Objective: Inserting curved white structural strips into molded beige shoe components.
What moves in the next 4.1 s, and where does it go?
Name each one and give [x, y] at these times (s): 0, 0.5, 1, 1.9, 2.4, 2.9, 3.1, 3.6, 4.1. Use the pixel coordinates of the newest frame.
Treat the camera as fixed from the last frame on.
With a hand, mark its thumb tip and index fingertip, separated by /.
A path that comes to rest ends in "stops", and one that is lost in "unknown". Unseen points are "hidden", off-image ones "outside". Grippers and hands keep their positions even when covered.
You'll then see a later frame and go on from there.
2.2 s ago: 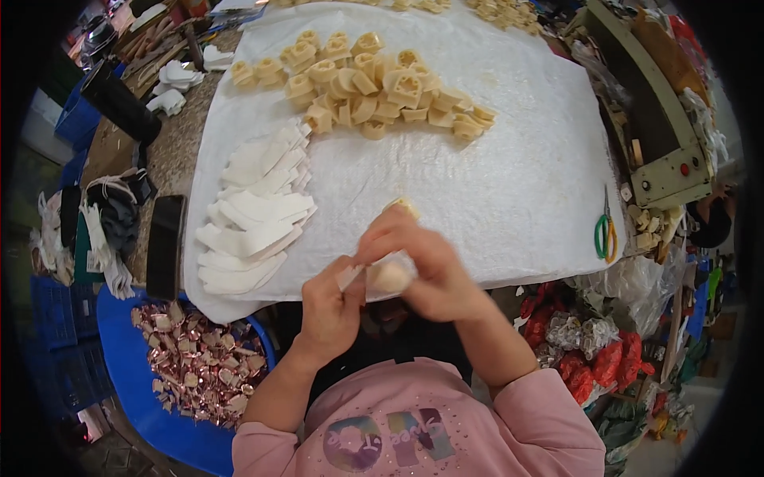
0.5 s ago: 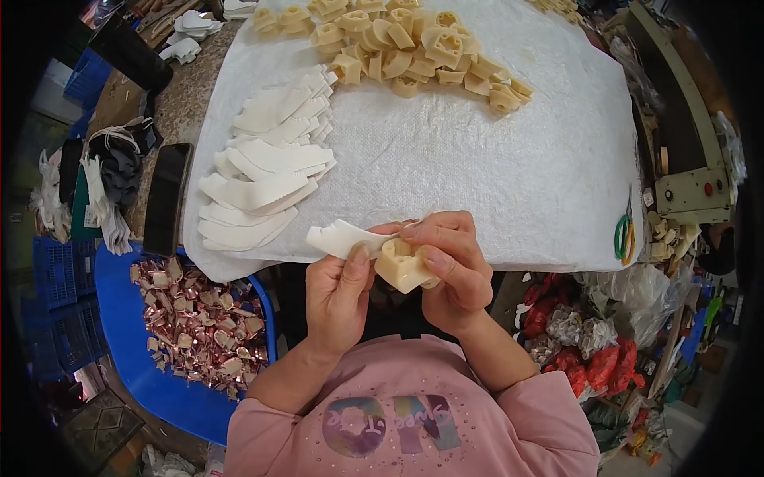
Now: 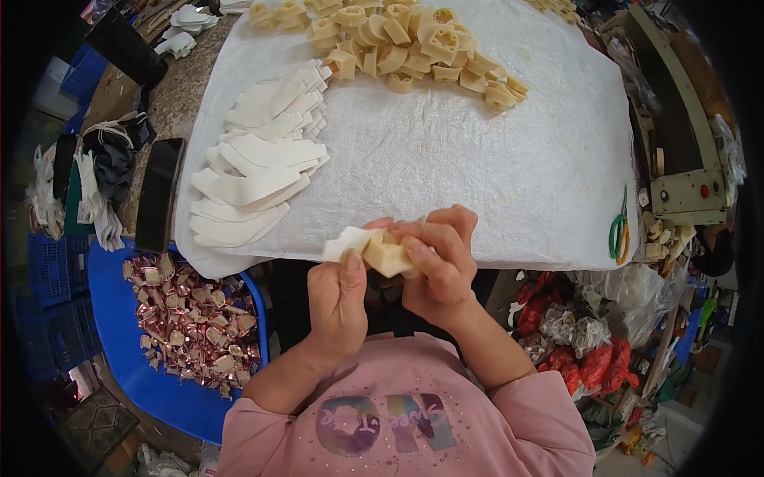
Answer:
beige plastic shoe heel: [387, 254] [382, 248] [390, 250] [350, 235] [400, 266] [391, 253] [403, 280] [396, 253] [403, 259]
curved white strip with metallic pink back: [349, 243] [363, 250] [381, 250] [365, 216] [406, 253] [399, 249] [413, 280] [411, 248] [396, 239]
left hand: [352, 252]/[378, 228] [360, 252]/[366, 241] [374, 259]/[375, 241] [348, 253]/[347, 252] [384, 279]/[388, 276] [377, 262]/[376, 265] [393, 277]/[386, 284] [392, 251]/[380, 238] [398, 250]/[388, 240]
right hand: [394, 253]/[403, 245] [407, 269]/[397, 261] [403, 260]/[394, 248] [399, 272]/[405, 249] [434, 258]/[413, 249] [412, 252]/[398, 234] [408, 272]/[396, 237] [417, 229]/[403, 208] [410, 248]/[409, 233]

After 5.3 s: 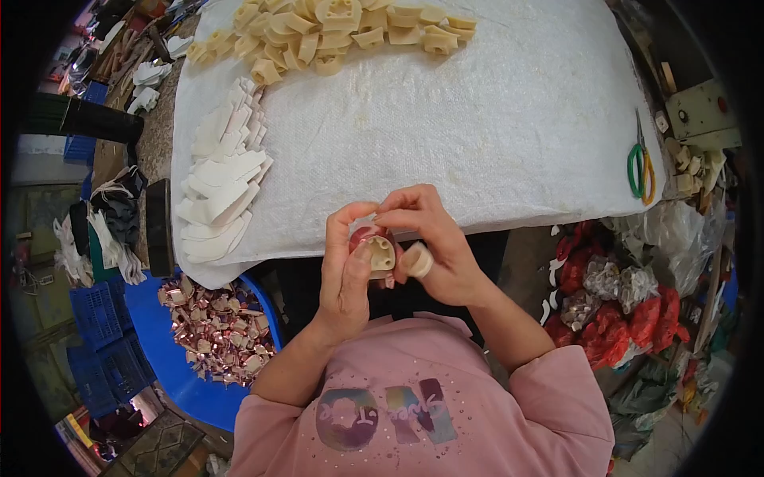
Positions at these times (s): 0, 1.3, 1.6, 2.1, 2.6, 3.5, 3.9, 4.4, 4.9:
beige plastic shoe heel: [378, 255] [398, 234] [360, 258] [365, 281] [364, 277] [257, 253] [176, 332] [142, 305] hidden
curved white strip with metallic pink back: [364, 235] [369, 224] [373, 234] [372, 252] [369, 246] [311, 219] [180, 320] hidden hidden
curved white strip with metallic pink back: hidden hidden hidden hidden hidden [215, 207] [215, 207] [219, 194] [255, 98]
left hand: [361, 245]/[370, 199] [335, 227]/[368, 173] [397, 283]/[361, 201] [371, 278]/[367, 235] [400, 270]/[364, 247] [321, 239]/[279, 231] [190, 326]/[167, 329] [229, 238]/[217, 220] [244, 220]/[236, 194]
right hand: [387, 252]/[380, 218] [415, 227]/[387, 201] [388, 242]/[394, 227] [387, 241]/[391, 246] [393, 240]/[377, 240] [346, 205]/[323, 181] [260, 210]/[228, 194] [245, 180]/[233, 177] [295, 123]/[279, 109]

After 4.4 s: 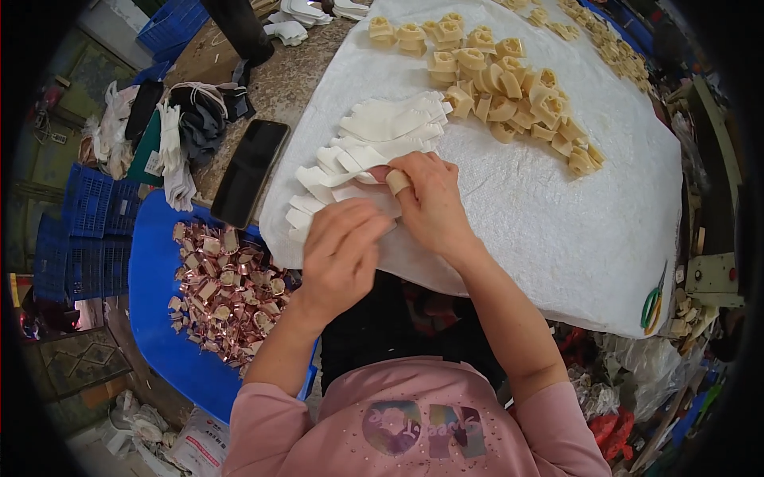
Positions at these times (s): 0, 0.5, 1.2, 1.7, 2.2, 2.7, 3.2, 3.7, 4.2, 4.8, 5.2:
beige plastic shoe heel: hidden hidden hidden [507, 212] [519, 223] [529, 234] [501, 298] [489, 300] [484, 285] [483, 276] [487, 293]
curved white strip with metallic pink back: [358, 181] [471, 133] [431, 231] [433, 235] [505, 249] [445, 225] [458, 265] [451, 273] [455, 270] [469, 279] [475, 299]
pair of beige plastic shoe heels: hidden hidden [578, 161] [540, 175] stops
left hand: [363, 232]/[374, 211] [386, 223]/[400, 198] [432, 231]/[452, 221] [433, 233]/[450, 225] [503, 250]/[516, 230] [454, 232]/[465, 221] [461, 276]/[477, 260] [459, 288]/[479, 270] [448, 278]/[457, 261] [468, 289]/[476, 269] [474, 305]/[479, 283]
right hand: [401, 187]/[390, 177] [491, 177]/[490, 159] [577, 171]/[594, 155] [515, 232]/[512, 209] [513, 245]/[515, 217] [536, 251]/[540, 221] [501, 298]/[526, 286] [489, 297]/[511, 292] [489, 294]/[501, 285] [485, 293]/[489, 283] [482, 305]/[490, 294]

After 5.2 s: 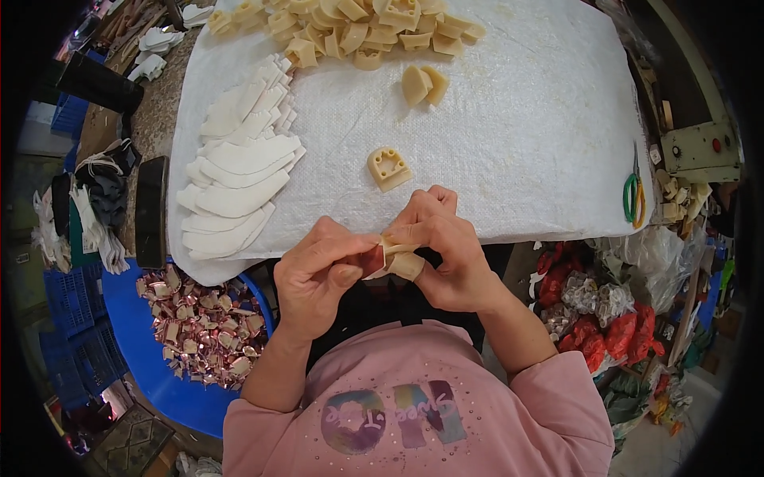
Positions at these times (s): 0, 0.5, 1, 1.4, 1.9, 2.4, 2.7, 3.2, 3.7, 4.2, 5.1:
beige plastic shoe heel: [387, 248] [383, 256] [345, 229] [400, 271] [394, 244] [395, 267] [388, 247] [409, 254] [405, 243] [390, 255] [391, 258]
curved white strip with metallic pink back: [377, 259] [381, 249] [367, 201] [410, 248] [403, 239] [416, 278] [403, 241] [396, 243] [400, 231] [374, 239] [372, 243]
left hand: [370, 269]/[370, 240] [389, 252]/[373, 255] [339, 250]/[343, 247] [383, 280]/[387, 280] [379, 258]/[382, 256] [390, 273]/[388, 278] [377, 245]/[372, 235] [401, 250]/[393, 245] [408, 277]/[401, 266] [383, 256]/[386, 204] [378, 244]/[373, 204]
right hand: [395, 261]/[387, 248] [396, 275]/[389, 268] [397, 264]/[402, 237] [449, 247]/[425, 239] [416, 253]/[398, 233] [403, 261]/[391, 231] [415, 232]/[395, 207] [407, 247]/[411, 237] [409, 261]/[398, 209] [395, 257]/[398, 218] [401, 255]/[373, 219]

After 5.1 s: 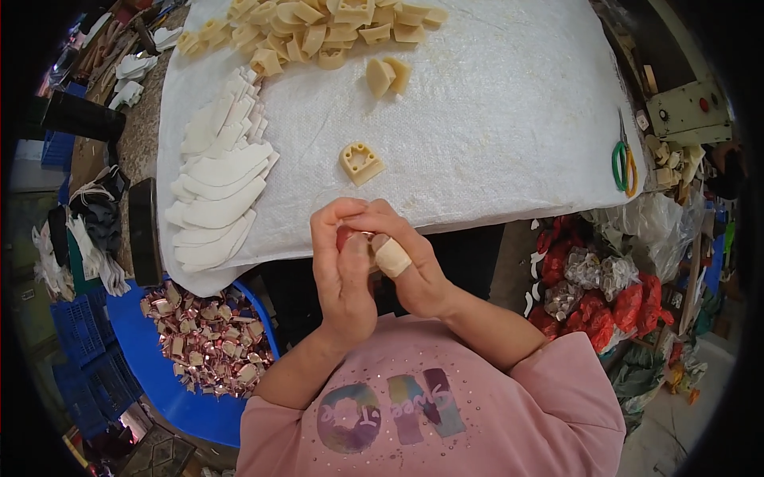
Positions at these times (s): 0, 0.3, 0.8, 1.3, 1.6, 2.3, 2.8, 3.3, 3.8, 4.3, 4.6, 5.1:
beige plastic shoe heel: [368, 250] [370, 233] [358, 229] [359, 232] [364, 229] [381, 248] [370, 246] [347, 241] [180, 327] [155, 301] [155, 301] hidden
curved white strip with metallic pink back: [347, 237] [354, 228] [355, 222] [347, 220] [374, 230] [372, 234] [385, 220] [363, 214] [179, 312] hidden hidden hidden
curved white strip with metallic pink back: hidden hidden hidden hidden hidden hidden [218, 190] [218, 190] [218, 190] [227, 187] [245, 169] [236, 173]
left hand: [353, 237]/[345, 200] [339, 248]/[346, 172] [365, 261]/[336, 180] [344, 244]/[339, 181] [397, 265]/[355, 194] [386, 258]/[367, 222] [390, 250]/[355, 233] [367, 240]/[332, 225] [192, 319]/[168, 321] [237, 240]/[227, 217] [259, 211]/[257, 188] [260, 213]/[258, 180]
right hand: [377, 247]/[347, 214] [390, 219]/[353, 202] [370, 232]/[380, 224] [384, 227]/[380, 226] [380, 242]/[374, 212] [392, 217]/[380, 221] [399, 210]/[368, 217] [379, 205]/[354, 200] [295, 176]/[275, 156] [298, 147]/[276, 146] [289, 137]/[265, 136] [265, 131]/[241, 129]

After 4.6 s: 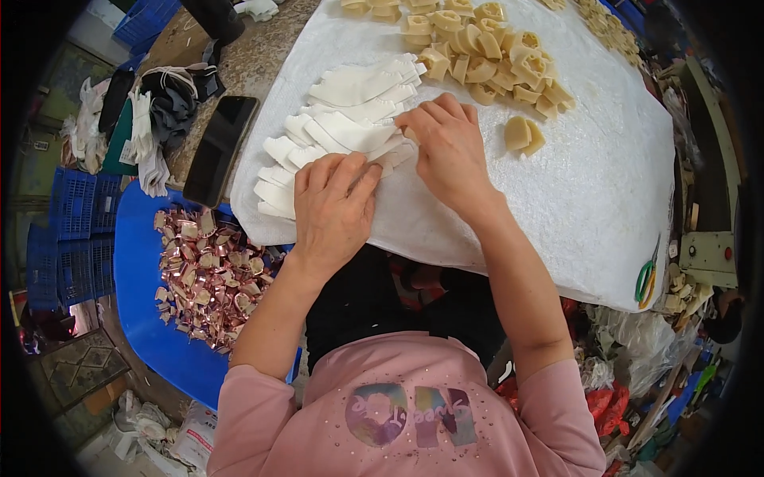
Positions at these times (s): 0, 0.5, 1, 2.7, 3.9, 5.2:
beige plastic shoe heel: [477, 196] [477, 196] [477, 196] [470, 244] [466, 267] [466, 260]
curved white strip with metallic pink back: [382, 148] [384, 148] [420, 212] [447, 230] [467, 266] [481, 256]
left hand: [364, 190]/[379, 170] [362, 192]/[382, 163] [393, 202]/[422, 185] [423, 235]/[434, 218] [469, 267]/[453, 262] [453, 270]/[451, 270]
right hand: [426, 141]/[406, 128] [417, 126]/[399, 111] [478, 228]/[464, 211] [473, 256]/[485, 245] [460, 277]/[466, 269] [492, 262]/[478, 251]

